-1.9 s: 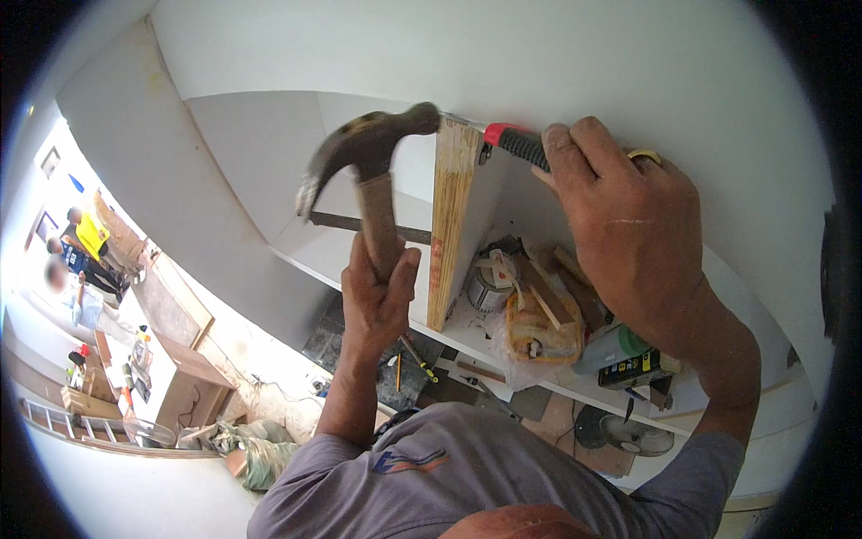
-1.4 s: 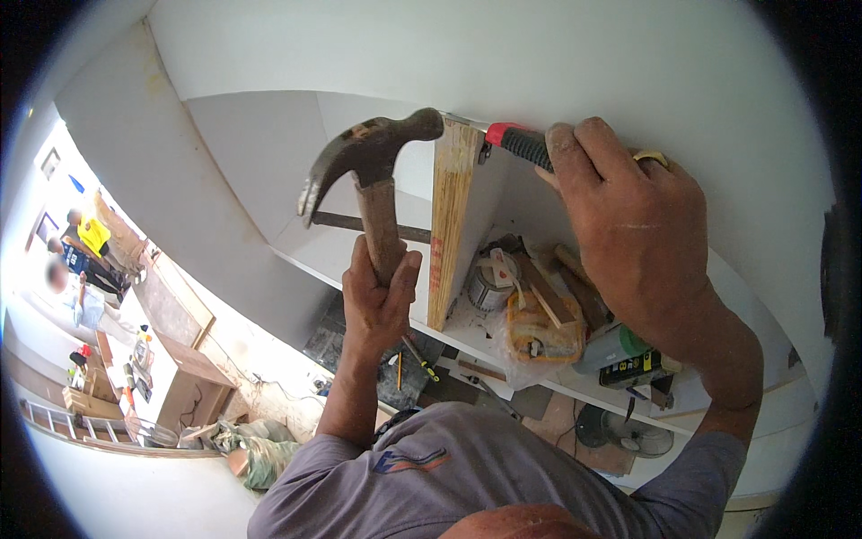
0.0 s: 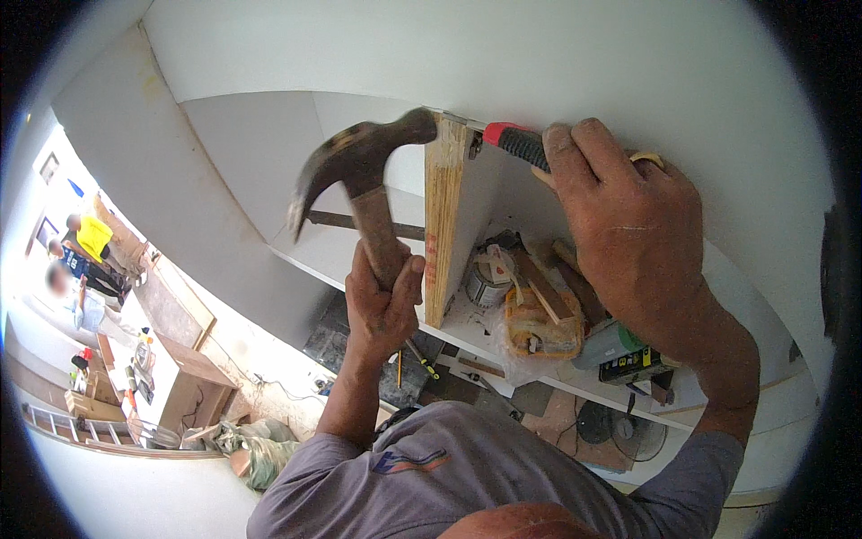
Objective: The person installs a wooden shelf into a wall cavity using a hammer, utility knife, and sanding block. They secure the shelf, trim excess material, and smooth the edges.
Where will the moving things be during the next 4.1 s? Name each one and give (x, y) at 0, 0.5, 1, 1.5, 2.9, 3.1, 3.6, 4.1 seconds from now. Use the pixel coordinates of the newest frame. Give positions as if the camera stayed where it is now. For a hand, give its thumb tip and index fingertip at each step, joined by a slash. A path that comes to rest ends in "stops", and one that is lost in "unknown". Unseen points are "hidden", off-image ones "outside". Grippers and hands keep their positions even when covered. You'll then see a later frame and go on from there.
claw hammer with wooden handle: (372, 213) (379, 214) (388, 209) (374, 205) (343, 244) (386, 227) (375, 273) (381, 288)
red and black utility knife: (523, 144) (526, 143) (528, 144) (537, 144) (517, 209) (550, 223) (504, 234) (497, 243)
left hand: (415, 254)/(401, 250) (416, 256)/(402, 254) (422, 254)/(405, 252) (415, 250)/(401, 251) (396, 278)/(390, 278) (431, 269)/(420, 264) (409, 307)/(395, 305) (413, 321)/(402, 318)
right hand: (572, 182)/(567, 136) (575, 185)/(571, 138) (575, 185)/(573, 140) (581, 192)/(580, 142) (537, 237)/(546, 200) (536, 238)/(555, 213) (496, 249)/(506, 228) (488, 257)/(500, 240)

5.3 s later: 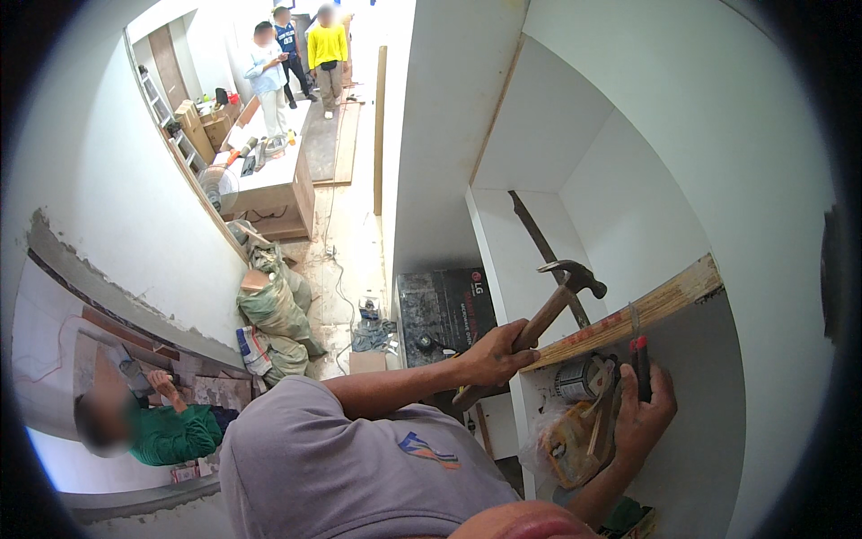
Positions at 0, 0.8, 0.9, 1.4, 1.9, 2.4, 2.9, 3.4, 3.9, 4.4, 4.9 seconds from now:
claw hammer with wooden handle: (547, 314) (476, 314) (477, 308) (497, 265) (512, 260) (522, 262) (507, 283) stops
red and black utility knife: (641, 367) (573, 436) (560, 445) (528, 471) (527, 487) (521, 484) (537, 480) (560, 506) (542, 474) (548, 471) (553, 466)
left hand: (539, 354)/(532, 345) (472, 336)/(467, 332) (477, 328)/(469, 326) (496, 281)/(491, 270) (508, 271)/(502, 260) (521, 261)/(519, 247) (568, 295)/(578, 266) (614, 315)/(614, 267) (608, 323)/(600, 274) (610, 336)/(601, 284) (672, 247)/(669, 228)
right hand: (632, 366)/(641, 367) (562, 435)/(572, 432) (549, 444)/(559, 441) (515, 470)/(524, 469) (515, 485)/(519, 483) (511, 481)/(519, 480) (527, 477)/(535, 472) (564, 498)/(561, 498) (550, 466)/(548, 459) (570, 461)/(566, 451) (560, 461)/(556, 456)

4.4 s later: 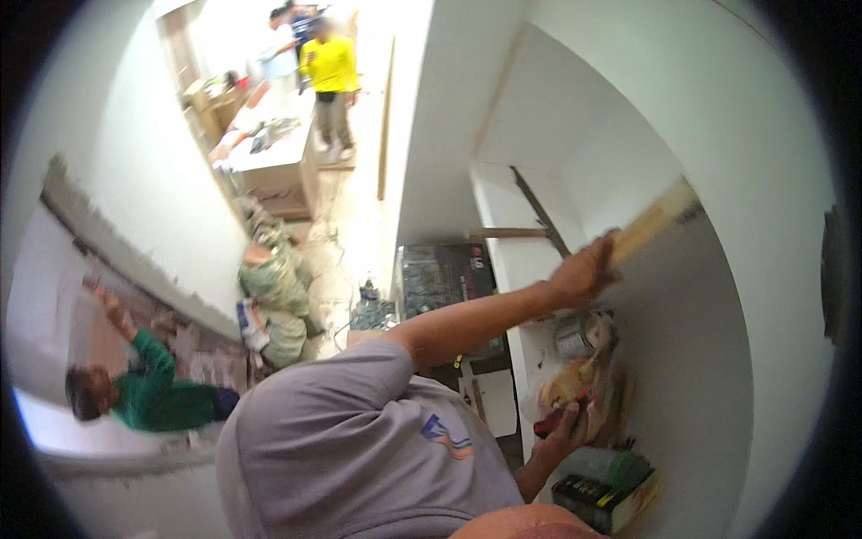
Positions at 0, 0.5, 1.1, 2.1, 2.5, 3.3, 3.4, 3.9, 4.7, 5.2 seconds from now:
red and black utility knife: (559, 416) (563, 413) (567, 409) (597, 346) (603, 223) (630, 177) (631, 176) (625, 171) (628, 155) (625, 166)
left hand: (612, 275)/(601, 228) (659, 168)/(656, 159) (660, 158)/(656, 158) (590, 318)/(602, 291) (597, 253)/(607, 215) (619, 195)/(633, 168) (618, 193)/(634, 165) (613, 184)/(630, 159) (618, 165)/(635, 141) (618, 175)/(627, 156)
right hand: (581, 403)/(575, 396) (570, 406)/(565, 404) (573, 401)/(569, 399) (606, 346)/(610, 333) (611, 232)/(606, 230) (649, 178)/(632, 190) (648, 177)/(632, 191) (640, 167)/(630, 188) (630, 170)/(630, 186) (648, 211)/(672, 175)

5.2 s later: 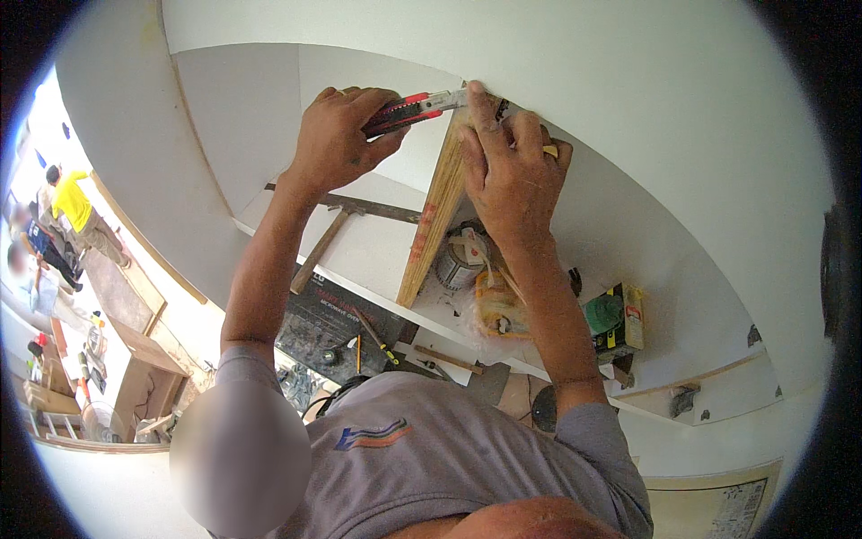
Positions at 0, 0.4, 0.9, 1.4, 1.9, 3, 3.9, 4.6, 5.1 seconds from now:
red and black utility knife: (400, 113) (399, 116) (387, 131) (444, 123) (489, 146) (464, 140) (464, 115) (438, 199) (325, 311)
small thin piece of sandpaper: hidden hidden hidden hidden hidden hidden (475, 111) (414, 133) (346, 276)
left hand: (400, 129)/(396, 101) (404, 136)/(401, 108) (400, 158)/(389, 149) (488, 131)/(470, 96) (500, 138)/(486, 116) (477, 110)/(468, 108) (461, 92)/(456, 102) (401, 138)/(401, 145) (338, 282)/(330, 279)
right hand: (465, 144)/(472, 90) (462, 148)/(469, 96) (477, 141)/(491, 99) (481, 148)/(510, 110) (490, 155)/(516, 121) (491, 144)/(494, 119) (488, 129)/(494, 108) (491, 142)/(496, 122) (513, 139)/(525, 122)

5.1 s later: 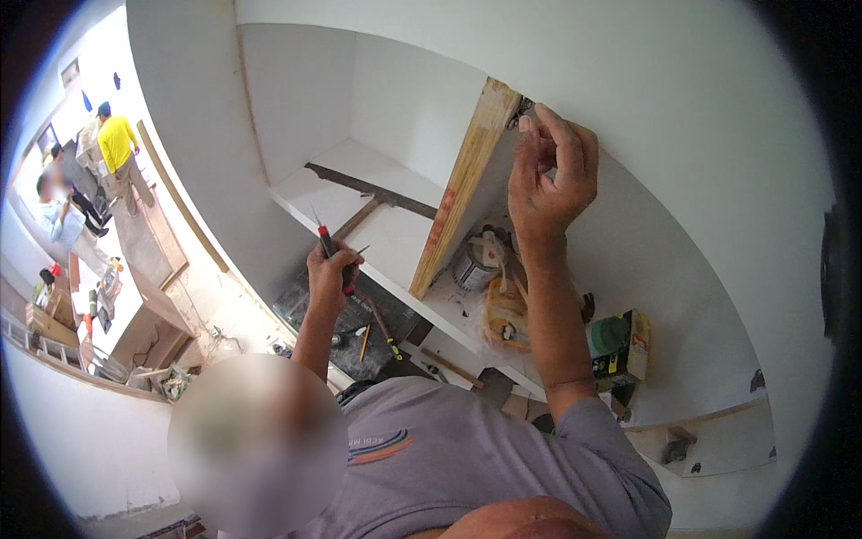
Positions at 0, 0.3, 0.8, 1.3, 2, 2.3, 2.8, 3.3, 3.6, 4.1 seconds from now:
red and black utility knife: (333, 253) (343, 246) (375, 234) (391, 232) (399, 229) stops
left hand: (353, 254)/(347, 250) (362, 260)/(359, 256) (375, 252)/(379, 239) (390, 246)/(404, 236) (399, 248)/(408, 223) (397, 217)/(398, 207) (492, 97)/(496, 77) (478, 103)/(510, 89) (484, 101)/(501, 92) (475, 68)/(464, 61)
right hand: (525, 125)/(536, 110) (531, 110)/(544, 96) (516, 100)/(526, 95) (550, 106)/(546, 86) (532, 108)/(536, 93) (521, 95)/(530, 86) (600, 88)/(606, 78) (613, 104)/(622, 93) stops

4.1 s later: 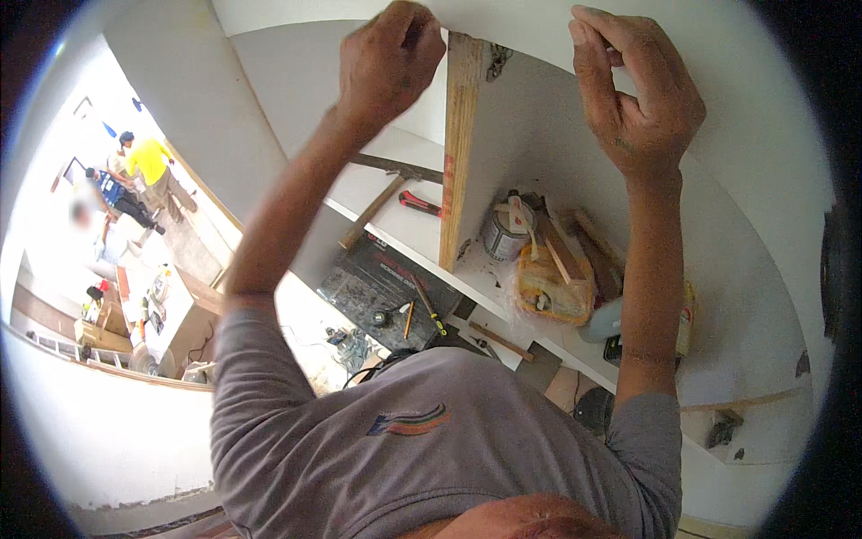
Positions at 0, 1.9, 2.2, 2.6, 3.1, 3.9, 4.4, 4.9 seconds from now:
red and black utility knife: (420, 205) (429, 210) (410, 188) (365, 83) (405, 56) (410, 49) (410, 52) (378, 52)
left hand: (435, 30)/(425, 26) (442, 220)/(439, 214) (413, 200)/(416, 192) (364, 97)/(365, 63) (387, 72)/(400, 34) (391, 66)/(404, 29) (390, 71)/(402, 34) (365, 69)/(377, 37)
right hand: (576, 21)/(578, 12) (589, 50)/(595, 37) (561, 67)/(555, 55) (454, 127)/(455, 123) (414, 52)/(397, 65) (420, 46)/(400, 57) (416, 47)/(395, 69) (387, 53)/(389, 73)

